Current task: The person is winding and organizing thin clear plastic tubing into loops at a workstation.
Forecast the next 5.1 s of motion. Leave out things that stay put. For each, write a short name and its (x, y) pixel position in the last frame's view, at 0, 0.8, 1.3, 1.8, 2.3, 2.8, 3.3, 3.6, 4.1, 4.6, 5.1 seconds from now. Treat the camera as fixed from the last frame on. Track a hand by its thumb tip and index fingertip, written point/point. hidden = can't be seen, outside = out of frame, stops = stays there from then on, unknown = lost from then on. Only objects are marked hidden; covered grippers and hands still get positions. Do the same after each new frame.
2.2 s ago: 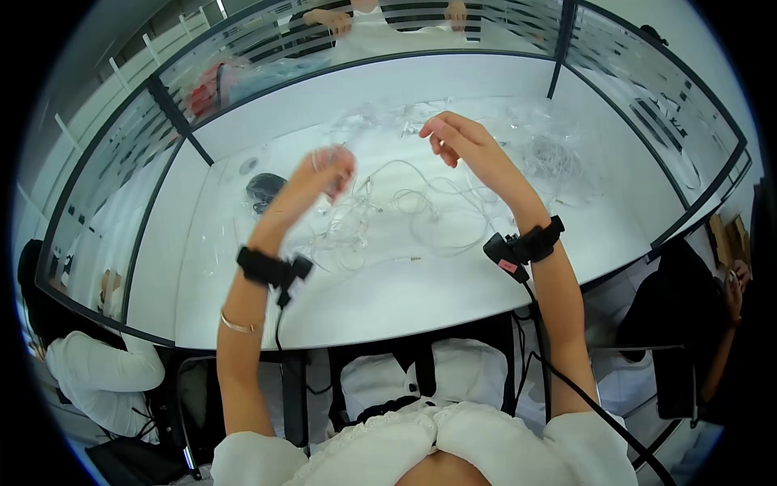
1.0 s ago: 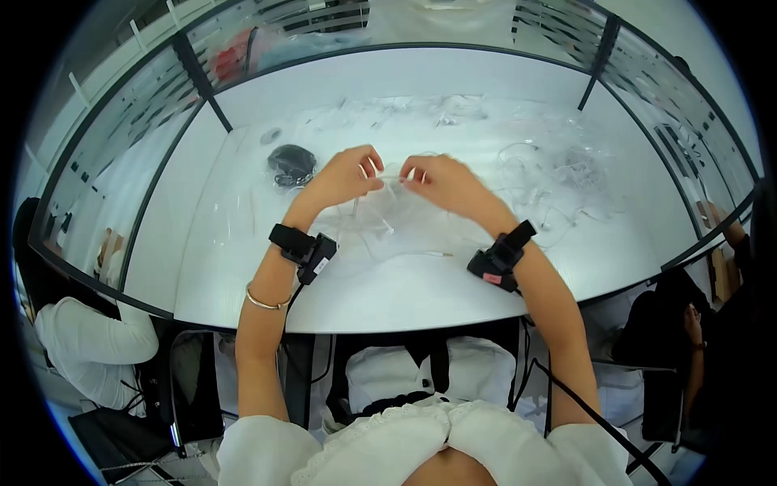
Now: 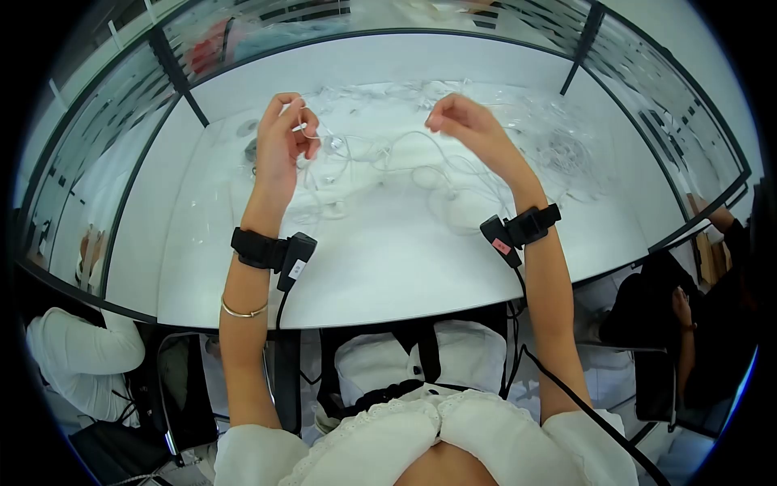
thin white cable: (342, 146) (383, 151) (392, 154) (384, 132) (385, 119) (372, 130) (401, 144) (396, 138) (396, 146) (399, 140) (393, 113)
left hand: (296, 99)/(303, 106) (346, 117)/(358, 111) (385, 156)/(379, 134) (312, 104)/(321, 99) (279, 98)/(286, 100) (329, 121)/(328, 115) (373, 145)/(373, 138) (372, 134)/(375, 134) (376, 136)/(379, 141) (384, 150)/(372, 157) (239, 90)/(254, 92)
right hand: (434, 122)/(435, 122) (396, 136)/(390, 153) (406, 136)/(411, 137) (479, 98)/(459, 109) (522, 90)/(512, 97) (449, 130)/(450, 113) (414, 129)/(416, 110) (420, 125)/(418, 103) (417, 128)/(420, 129) (432, 110)/(426, 119) (536, 79)/(514, 81)

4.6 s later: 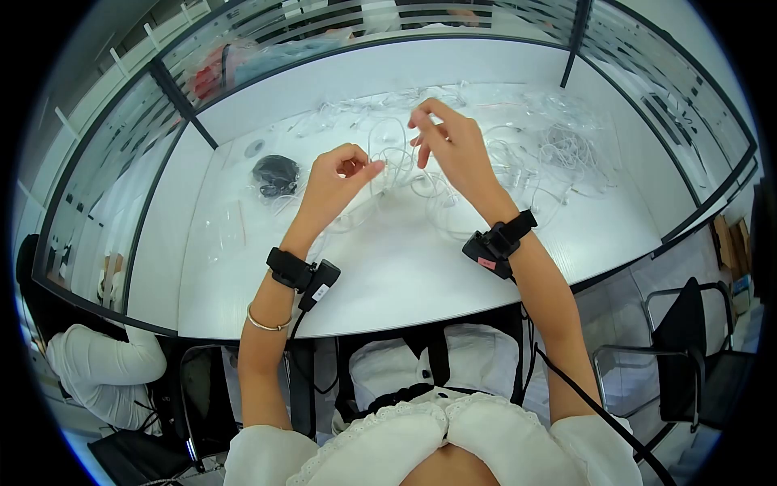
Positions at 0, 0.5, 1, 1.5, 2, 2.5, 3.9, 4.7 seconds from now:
thin white cable: (390, 152) (380, 127) (361, 115) (423, 27) outside outside (386, 32) (353, 351)
left hand: (377, 163)/(367, 170) (235, 118)/(250, 118) (212, 89)/(235, 85) (377, 12)/(389, 12) (211, 34)/(203, 54) (111, 71)/(113, 100) (88, 166)/(97, 162) (157, 164)/(277, 172)
right hand: (417, 120)/(414, 128) (519, 75)/(498, 80) (506, 149)/(494, 150) (400, 69)/(395, 82) outside (580, 11)/(601, 34) (728, 118)/(718, 124) (463, 106)/(463, 103)

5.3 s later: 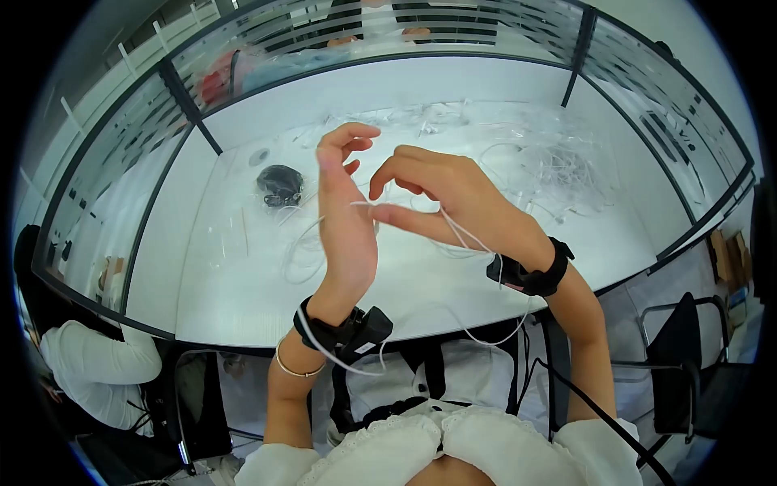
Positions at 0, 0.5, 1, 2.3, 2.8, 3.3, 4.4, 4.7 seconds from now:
thin white cable: (419, 310) (412, 306) (430, 296) (407, 179) (425, 166) (390, 154) (376, 147) (363, 133)
left hand: (330, 157)/(369, 136) (402, 187)/(387, 138) (329, 143)/(387, 166) (399, 182)/(404, 180) (431, 185)/(443, 210) (310, 196)/(301, 227) (238, 147)/(235, 165) (276, 120)/(266, 138)
right hand: (383, 212)/(387, 193) (383, 176)/(403, 176) (385, 164)/(397, 162) (399, 136)/(408, 137) (390, 91)/(422, 127) (469, 96)/(499, 113) (511, 168)/(521, 168) (494, 211)/(481, 168)

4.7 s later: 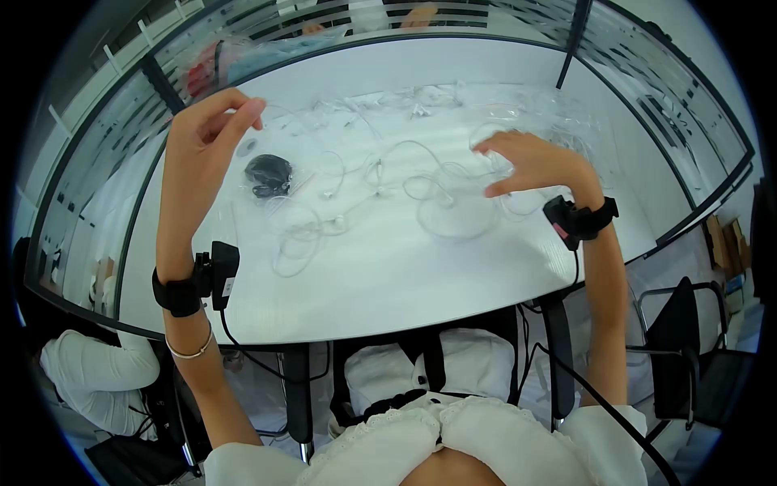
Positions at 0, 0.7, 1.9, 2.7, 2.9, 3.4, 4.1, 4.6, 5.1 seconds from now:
thin white cable: (352, 115) (299, 43) (322, 30) (367, 98) (408, 89) (418, 99) (369, 105) (394, 100) (415, 120)
left hand: (258, 106)/(249, 126) (156, 62)/(165, 75) (307, 131)/(324, 109) (410, 174)/(400, 203) (402, 167)/(384, 199) (394, 166)/(390, 195) (413, 179)/(418, 152) (398, 156)/(383, 193) (409, 171)/(379, 205)
right hand: (492, 194)/(478, 151) (351, 62)/(376, 103) outside outside outside outside/(449, 20) outside/(351, 42) outside/(428, 9) (439, 26)/(449, 55)

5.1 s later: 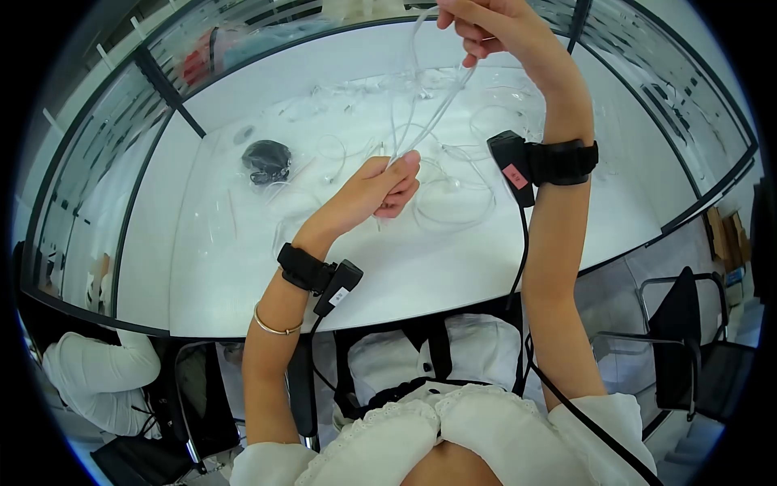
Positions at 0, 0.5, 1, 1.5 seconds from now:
thin white cable: (422, 97) (435, 102) (451, 118) (435, 106)
left hand: (416, 151)/(384, 187) (417, 156)/(378, 185) (417, 172)/(376, 192) (409, 159)/(370, 181)
right hand: (448, 1)/(458, 31) (457, 37)/(455, 41) (467, 63)/(469, 64) (461, 31)/(460, 36)

